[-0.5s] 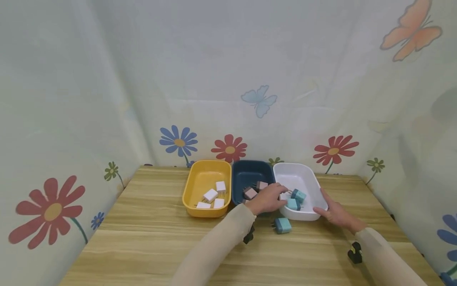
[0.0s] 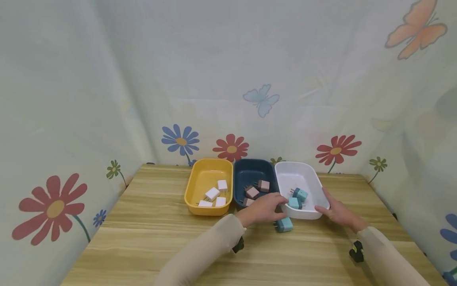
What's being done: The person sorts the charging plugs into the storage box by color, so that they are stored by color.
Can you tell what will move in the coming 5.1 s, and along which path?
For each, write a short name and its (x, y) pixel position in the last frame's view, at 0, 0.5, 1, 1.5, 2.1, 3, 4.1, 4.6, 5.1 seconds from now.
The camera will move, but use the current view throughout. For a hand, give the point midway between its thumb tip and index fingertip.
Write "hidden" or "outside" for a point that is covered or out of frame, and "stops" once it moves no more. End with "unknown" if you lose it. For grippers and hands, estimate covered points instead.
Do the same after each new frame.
teal charging plug: (285, 224) (285, 223) (286, 225) (287, 225) (287, 225) (284, 228) (291, 223) (291, 214) (291, 205)
left hand: (282, 207) (282, 222) (283, 225) (283, 225) (283, 225) (282, 225) (288, 222) (287, 213) (287, 204)

